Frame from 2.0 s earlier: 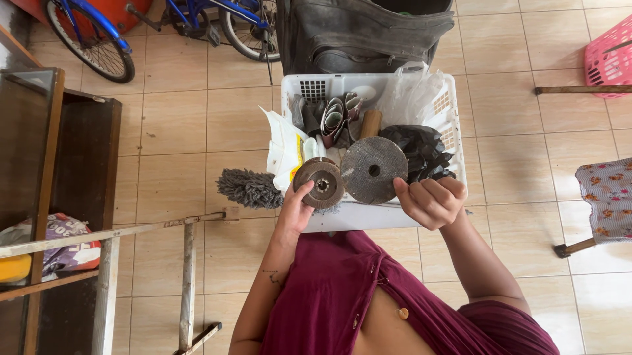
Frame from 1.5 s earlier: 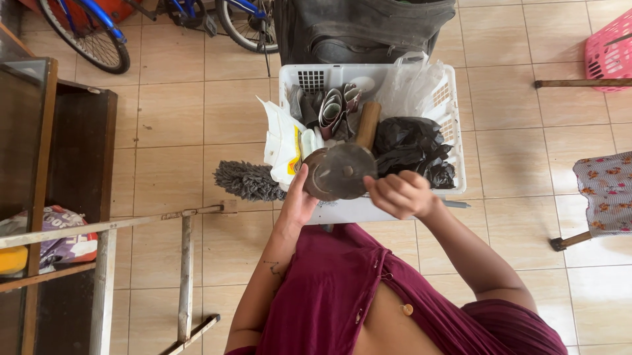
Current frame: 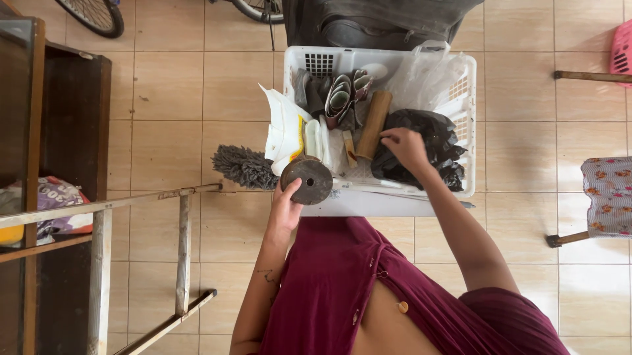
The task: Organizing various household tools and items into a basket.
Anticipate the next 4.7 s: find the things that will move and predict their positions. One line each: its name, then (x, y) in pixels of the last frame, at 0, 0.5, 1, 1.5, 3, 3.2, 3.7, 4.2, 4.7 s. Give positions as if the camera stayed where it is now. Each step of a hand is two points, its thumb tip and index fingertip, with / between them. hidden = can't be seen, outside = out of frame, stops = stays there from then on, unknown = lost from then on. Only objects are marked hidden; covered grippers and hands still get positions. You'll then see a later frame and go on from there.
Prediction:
stack of brown grinding discs: (304, 178) (288, 189) (283, 188) (284, 187) (316, 182) (319, 185) (317, 187) (316, 196) (345, 191)
gray cutting disc: (309, 182) (294, 192) (289, 191) (291, 189) (324, 182) (327, 184) (326, 185) (330, 189) (356, 189)
small pale rectangular block: (350, 149) (350, 149) (345, 149) (341, 150) (310, 194) (315, 197) (318, 200) (323, 205) (363, 202)
left hand: (299, 180)/(296, 164) (282, 190)/(279, 174) (278, 189)/(273, 175) (279, 188)/(277, 171) (309, 179)/(308, 162) (313, 180)/(309, 163) (316, 182)/(313, 166) (306, 195)/(311, 181) (314, 199)/(323, 184)
right hand: (383, 140)/(382, 132) (347, 150)/(353, 151) (343, 147)/(344, 146) (342, 148)/(352, 154) (332, 173)/(330, 150) (326, 183)/(322, 159) (322, 186)/(319, 161) (328, 189)/(317, 169) (367, 185)/(344, 165)

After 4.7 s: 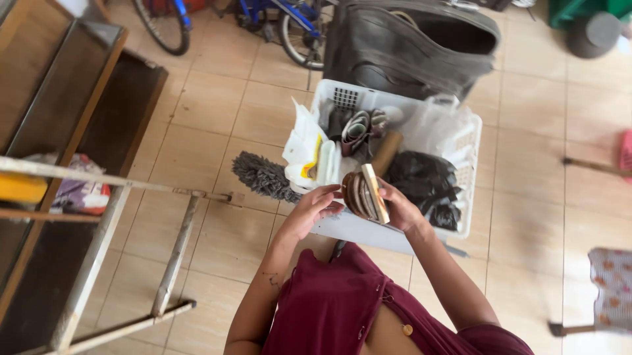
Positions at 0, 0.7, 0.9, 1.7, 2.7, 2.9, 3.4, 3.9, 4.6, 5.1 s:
stack of brown grinding discs: (358, 195) (402, 245) (408, 264) (484, 304) (510, 264) (515, 237) (523, 179) (503, 125) (468, 102) (456, 107)
gray cutting disc: (369, 195) (412, 249) (417, 270) (493, 315) (518, 273) (523, 245) (530, 186) (509, 129) (471, 101) (458, 106)
small pale rectangular block: (375, 193) (420, 252) (425, 273) (502, 320) (523, 270) (528, 242) (534, 183) (510, 124) (465, 92) (453, 98)
left hand: (331, 195)/(340, 187) (305, 216)/(308, 222) (310, 218)/(314, 224) (401, 257)/(407, 253) (423, 237)/(427, 233) (434, 209)/(438, 205) (447, 160)/(449, 163) (445, 146)/(448, 143) (435, 148)/(433, 145) (428, 157)/(427, 153)
right hand: (380, 189)/(362, 175) (427, 251)/(406, 242) (431, 271)/(413, 263) (513, 324)/(493, 309) (535, 273)/(521, 263) (539, 245)/(529, 232) (545, 183)/(537, 175) (519, 121)/(515, 121) (469, 92)/(472, 93) (461, 89)/(464, 93)

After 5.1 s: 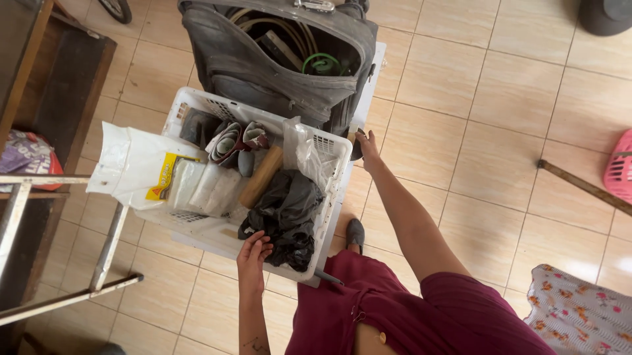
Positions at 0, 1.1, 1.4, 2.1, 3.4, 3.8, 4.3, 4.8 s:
brown cardboard tube: (261, 177) (261, 177) (261, 177) (261, 177) (296, 185) (299, 182) (299, 190) (278, 197)
left hand: (259, 239)/(263, 232) (205, 285)/(211, 280) (178, 308)/(191, 312) (171, 276)/(176, 265) (146, 241)/(153, 232) (145, 241)/(152, 233) (161, 229)/(169, 222) (172, 220)/(181, 213)
right hand: (356, 130)/(371, 129) (317, 210)/(315, 201) (294, 230)/(298, 229) (304, 153)/(304, 147) (310, 156)/(339, 160) (304, 165)/(336, 162) (298, 178)/(322, 165) (274, 198)/(286, 177)

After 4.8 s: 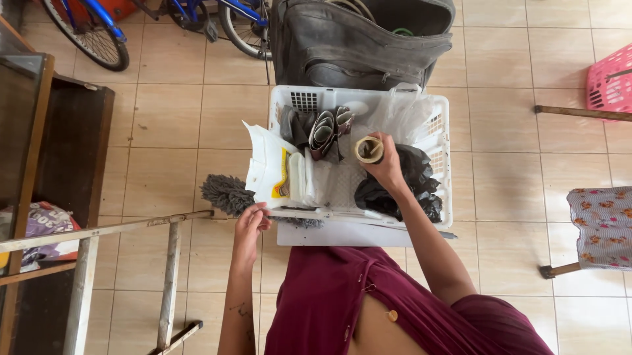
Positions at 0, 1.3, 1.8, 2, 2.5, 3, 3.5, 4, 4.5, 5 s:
brown cardboard tube: (368, 154) (360, 139) (350, 135) (341, 134) (350, 150) (343, 150) stops
left hand: (261, 211)/(266, 204) (256, 207)/(260, 199) (244, 221)/(247, 213) (241, 225)/(244, 216) (240, 226)/(243, 217) (239, 223)/(243, 214) (243, 222)/(247, 214) (247, 219)/(251, 211) (255, 213)/(259, 205) (259, 210)/(263, 203)
right hand: (360, 160)/(371, 134) (353, 134)/(371, 118) (343, 126)/(365, 112) (334, 131)/(350, 113) (345, 133)/(366, 128) (344, 129)/(357, 113) (340, 146)/(338, 139) (328, 154)/(330, 153) (340, 144)/(341, 143) (330, 148)/(334, 138)

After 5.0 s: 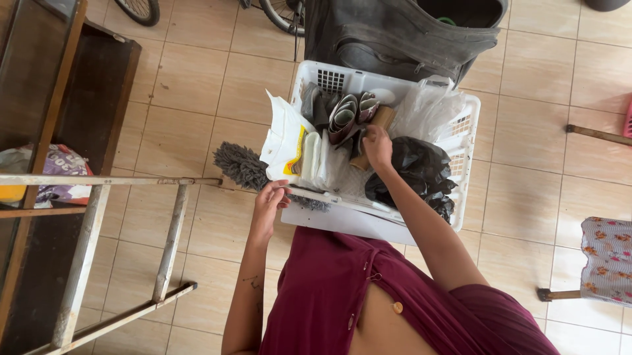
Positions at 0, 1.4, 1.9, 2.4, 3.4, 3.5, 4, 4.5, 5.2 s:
clear plastic bag: (433, 110) (433, 110) (431, 114) (454, 112) (569, 113) stops
black plastic bag: (420, 162) (420, 162) (420, 162) (420, 162) (430, 161) (431, 162) (430, 164) (435, 161) (433, 154)
left hand: (283, 188)/(288, 183) (317, 176)/(313, 162) (321, 173)/(321, 161) (351, 164)/(352, 152) (394, 173)/(396, 162) (390, 178)/(391, 167) (399, 165)/(391, 151) (411, 149)/(407, 148) (413, 148)/(405, 131)
right hand: (362, 137)/(368, 127) (399, 129)/(395, 126) (457, 97)/(462, 96) (482, 92)/(482, 93) (464, 172)/(468, 169) (467, 178)/(469, 175) (460, 181)/(464, 177) (467, 168)/(467, 167) (473, 158)/(473, 155)

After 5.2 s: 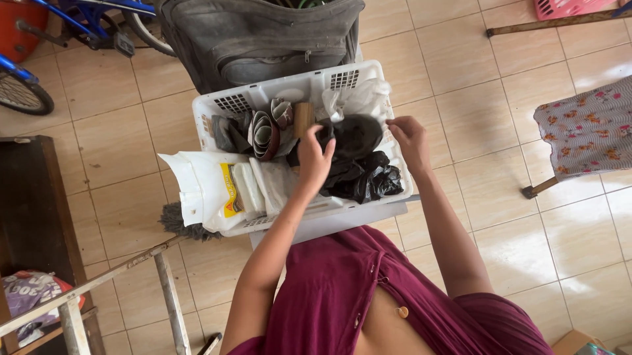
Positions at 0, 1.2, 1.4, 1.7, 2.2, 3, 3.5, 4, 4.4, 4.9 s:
white plastic basket: (301, 148) (301, 148) (301, 148) (301, 148) (301, 148) (308, 154) (307, 164) (305, 159) (298, 156) (296, 152)
black plastic bag with handles: (361, 178) (357, 172) (357, 170) (355, 157) (357, 174) stops
left hand: (334, 139)/(320, 126) (327, 168)/(321, 157) (320, 169)/(321, 138) (317, 157)/(318, 146) (308, 169)/(292, 149) (205, 180)/(212, 178) (205, 182)/(208, 176) (199, 184)/(206, 178) (199, 198)/(200, 189) (199, 201)/(193, 193)
right hand: (391, 125)/(391, 121) (393, 152)/(395, 151) (393, 143)/(395, 142) (402, 133)/(405, 132) (414, 130)/(415, 128) (389, 132)/(396, 130) (386, 135)/(395, 139) (385, 135)/(394, 138) (316, 105)/(314, 101) (265, 144)/(239, 138)

